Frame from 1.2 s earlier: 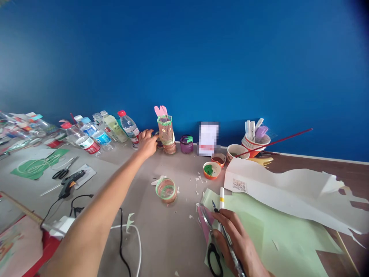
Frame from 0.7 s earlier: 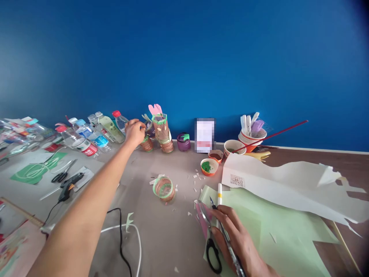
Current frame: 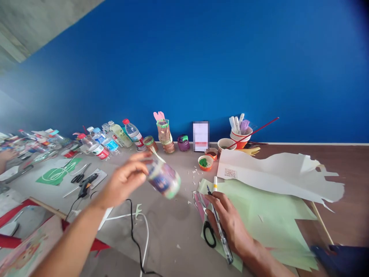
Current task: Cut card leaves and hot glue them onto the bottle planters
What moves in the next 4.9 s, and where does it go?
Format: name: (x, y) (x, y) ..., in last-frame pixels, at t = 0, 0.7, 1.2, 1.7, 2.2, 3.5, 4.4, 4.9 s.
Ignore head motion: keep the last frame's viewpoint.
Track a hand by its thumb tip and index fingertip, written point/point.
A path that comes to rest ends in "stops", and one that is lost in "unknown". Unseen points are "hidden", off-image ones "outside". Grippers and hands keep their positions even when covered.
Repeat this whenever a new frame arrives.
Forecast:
blue-labelled bottle planter with green leaves: (164, 178) (204, 199) (202, 198) (203, 199) (204, 198) (201, 192) (201, 191) (205, 191)
black and clear pen: (220, 225) (229, 218) (226, 217) (233, 215) (234, 210) (230, 218) (232, 215) (229, 214)
left hand: (144, 174)/(145, 175) (191, 192)/(192, 176) (203, 212)/(209, 190) (198, 208)/(208, 191) (200, 204)/(205, 184) (196, 200)/(200, 185) (198, 199)/(193, 178) (203, 203)/(192, 179)
right hand: (212, 209)/(203, 194) (210, 209)/(214, 188) (210, 207)/(212, 189) (213, 202)/(213, 190) (217, 198)/(215, 191) (218, 206)/(216, 193) (221, 202)/(219, 191) (219, 202)/(217, 192)

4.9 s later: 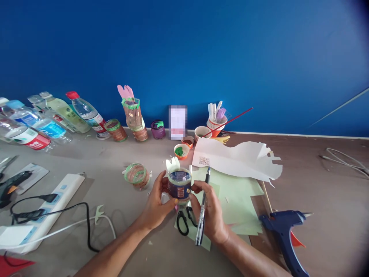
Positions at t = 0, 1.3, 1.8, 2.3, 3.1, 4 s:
blue-labelled bottle planter with green leaves: (179, 185) (180, 185) (180, 185) (172, 177) (171, 181) (171, 209)
black and clear pen: (203, 206) (197, 213) (201, 209) (201, 196) (195, 200) hidden
left hand: (177, 197)/(166, 171) (179, 198)/(167, 174) (178, 197)/(168, 173) (169, 189)/(165, 170) (167, 191)/(166, 171) (158, 227)/(167, 181)
right hand: (193, 194)/(193, 185) (190, 198)/(188, 191) (192, 196)/(193, 186) (198, 188)/(192, 178) (211, 195)/(195, 177) (172, 175)/(170, 173)

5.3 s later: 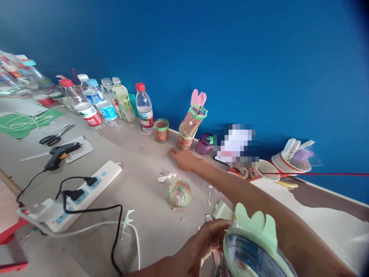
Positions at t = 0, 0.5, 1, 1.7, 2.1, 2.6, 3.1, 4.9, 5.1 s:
blue-labelled bottle planter with green leaves: hidden (256, 271) (259, 271) (242, 253) (237, 236) (234, 232) (231, 225) (234, 233) (237, 234)
right hand: (170, 163)/(168, 157) (179, 160)/(179, 155) (181, 178)/(179, 171) (228, 188)/(230, 192) outside (247, 275)/(235, 275) outside outside outside

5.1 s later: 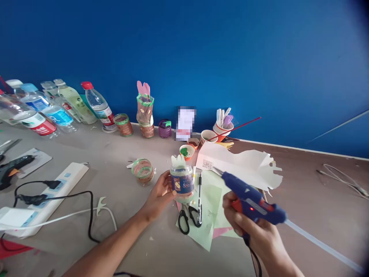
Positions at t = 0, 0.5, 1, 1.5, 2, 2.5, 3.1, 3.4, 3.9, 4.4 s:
blue hot glue gun: (253, 201) (224, 207) (222, 206) (222, 207) (222, 206) (226, 204) (227, 207) (229, 204) (220, 207) (219, 206)
left hand: (177, 189)/(175, 170) (176, 188)/(175, 170) (176, 188)/(175, 169) (176, 188)/(175, 170) (176, 188)/(175, 170) (176, 188)/(176, 170) (177, 189)/(176, 170) (176, 188)/(178, 170) (179, 190)/(186, 176) (187, 204)/(191, 182)
right hand: (227, 210)/(220, 202) (214, 216)/(206, 210) (211, 215)/(206, 215) (212, 213)/(210, 218) (212, 214)/(210, 220) (217, 213)/(207, 213) (216, 217)/(206, 209) (219, 212)/(205, 201) (214, 216)/(200, 206) (212, 217)/(199, 204)

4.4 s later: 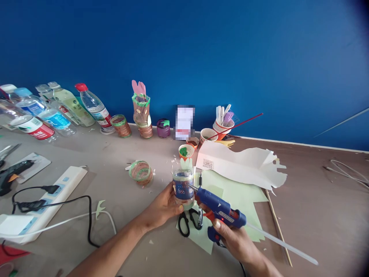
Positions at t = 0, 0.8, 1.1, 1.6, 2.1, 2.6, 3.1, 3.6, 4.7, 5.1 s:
blue-labelled bottle planter with green leaves: (183, 188) (182, 184) (180, 183) stops
blue hot glue gun: (220, 209) (213, 218) (211, 221) (211, 220) (211, 216) (212, 215) (212, 215) (212, 215) (211, 215) (220, 211)
left hand: (186, 208)/(190, 184) (180, 199)/(176, 172) (181, 199)/(173, 172) (180, 199)/(171, 173) (182, 199)/(171, 172) (182, 199)/(172, 173) (183, 199)/(172, 173) (182, 198)/(172, 173) (180, 197)/(171, 172) (180, 195)/(175, 172)

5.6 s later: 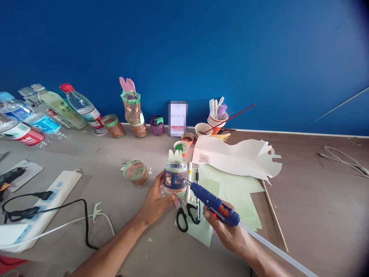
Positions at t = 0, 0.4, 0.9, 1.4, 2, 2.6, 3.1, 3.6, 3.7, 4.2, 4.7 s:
blue hot glue gun: (214, 204) (215, 204) (213, 205) (215, 204) (214, 204) (243, 212) (261, 217) (256, 218) stops

